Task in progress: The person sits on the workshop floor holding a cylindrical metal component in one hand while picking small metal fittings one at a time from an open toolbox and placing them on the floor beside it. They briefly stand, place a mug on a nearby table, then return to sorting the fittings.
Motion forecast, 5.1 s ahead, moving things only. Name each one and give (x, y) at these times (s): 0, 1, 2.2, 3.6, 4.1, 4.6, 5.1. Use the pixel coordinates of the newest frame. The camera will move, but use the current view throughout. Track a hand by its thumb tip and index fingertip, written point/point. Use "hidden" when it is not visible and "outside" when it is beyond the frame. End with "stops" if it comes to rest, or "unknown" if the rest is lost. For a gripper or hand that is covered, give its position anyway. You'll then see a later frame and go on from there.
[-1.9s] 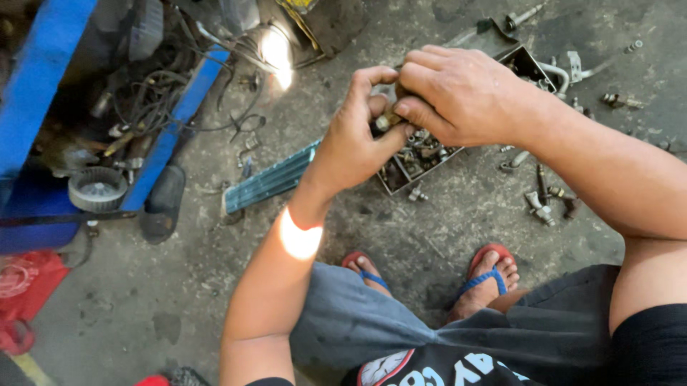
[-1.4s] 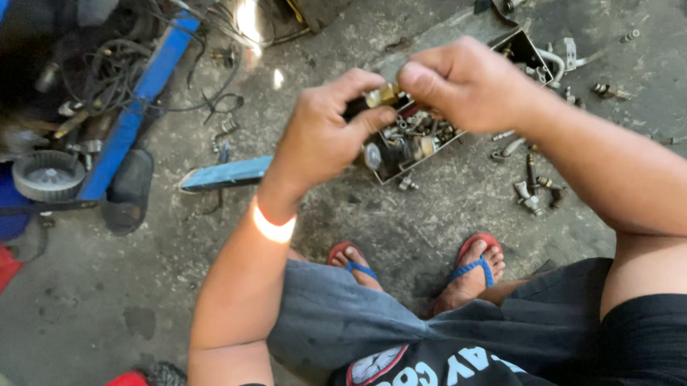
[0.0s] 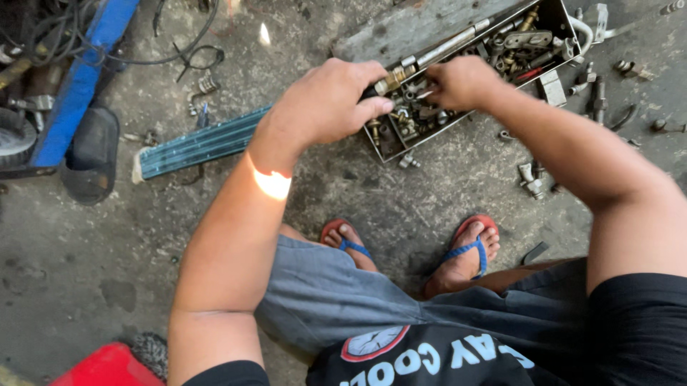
blue finned evaporator coil with pipe fittings: (220, 139) (205, 150) stops
small red-handled valve core tool: (432, 90) hidden (420, 109) hidden hidden hidden hidden
left hand: (388, 107)/(383, 83) (383, 116)/(381, 90) (385, 119)/(376, 96) (388, 116)/(380, 92) (390, 124)/(387, 94) (381, 126)/(377, 96) (381, 123)/(374, 96)
right hand: (427, 100)/(430, 83) (406, 119)/(410, 116) (422, 121)/(421, 112) (428, 93)/(432, 86) (414, 122)/(421, 121) (408, 123)/(409, 125) (409, 120)/(414, 118)

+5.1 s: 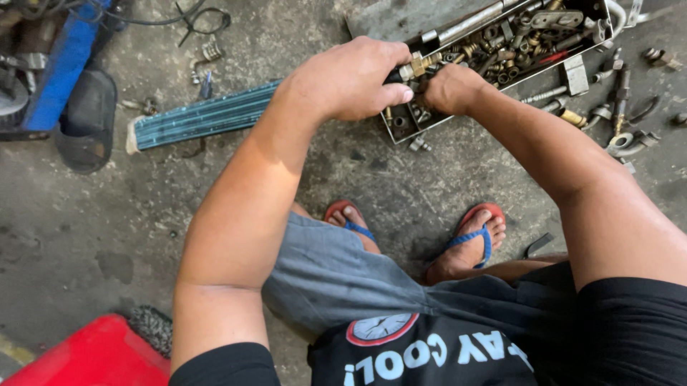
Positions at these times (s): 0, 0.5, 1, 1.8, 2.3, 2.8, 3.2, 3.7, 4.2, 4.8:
blue finned evaporator coil with pipe fittings: (218, 116) (217, 115) (220, 118) (211, 117) (209, 116) (212, 118) (215, 118) (228, 148) (228, 155) (227, 167)
small red-handled valve core tool: hidden (450, 62) (467, 53) hidden hidden hidden (462, 43) (503, 52) (496, 37) (554, 71)
left hand: (405, 98)/(398, 68) (410, 93)/(404, 68) (410, 95)/(399, 68) (400, 94)/(400, 65) (399, 93)/(398, 65) (397, 98)/(392, 73) (402, 109)/(402, 82) (392, 222)/(382, 213) (376, 210)/(379, 206) (453, 85)/(454, 88)
right hand: (425, 101)/(430, 99) (424, 82)/(429, 83) (439, 77)/(436, 75) (386, 106)/(393, 95) (394, 100)/(398, 89) (395, 97)/(400, 88) (452, 60)/(456, 53) (507, 61)/(489, 63) (504, 50)/(501, 50) (533, 85)/(550, 79)

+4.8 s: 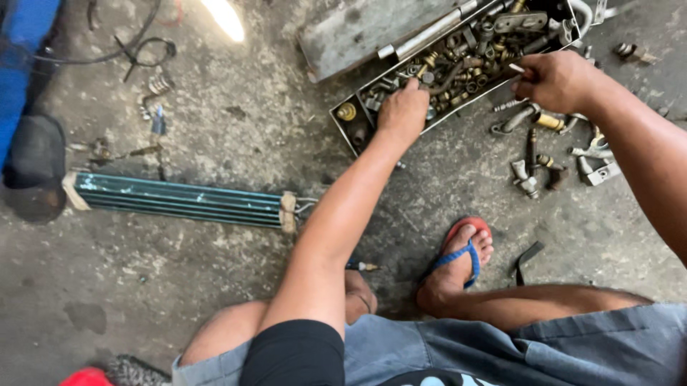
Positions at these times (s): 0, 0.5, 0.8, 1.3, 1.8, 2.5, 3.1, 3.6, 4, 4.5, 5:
small red-handled valve core tool: (525, 72) (533, 75) (533, 79) (524, 74) (534, 31) (564, 35) (572, 32) (565, 32) (541, 36) (501, 67) (488, 70)
small brass valve fitting: hidden hidden hidden (467, 88) (497, 41) (489, 24) (513, 21) (512, 24) (510, 35) (476, 62) (466, 61)
left hand: (421, 94)/(424, 97) (420, 95)/(418, 100) (422, 103)/(421, 102) (492, 102)/(496, 87) (489, 54)/(496, 31) (476, 37)/(482, 13) (492, 30)/(500, 12) (498, 38)/(507, 14) (495, 30)/(508, 14) (477, 55)/(467, 55) (462, 49)/(449, 59)
right hand: (505, 88)/(522, 80) (518, 85)/(513, 60) (526, 86)/(514, 54) (525, 81)/(516, 64) (536, 57)/(542, 33) (572, 57)/(572, 14) (586, 55)/(586, 15) (570, 62)/(575, 15) (569, 52)/(556, 12) (514, 87)/(508, 68) (492, 86)/(483, 60)

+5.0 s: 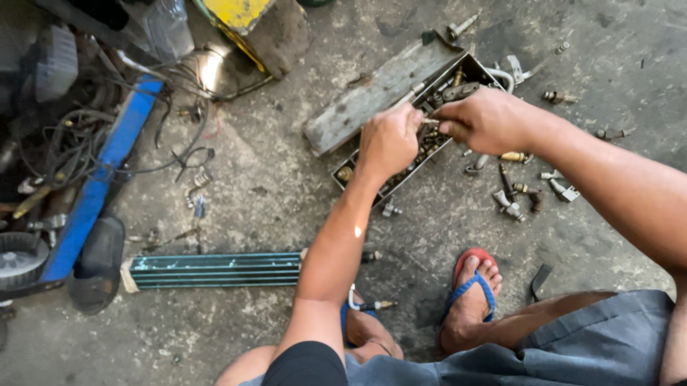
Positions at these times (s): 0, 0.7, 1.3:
right hand: (442, 132)/(433, 117) (445, 148)/(427, 124) (449, 144)/(440, 146)

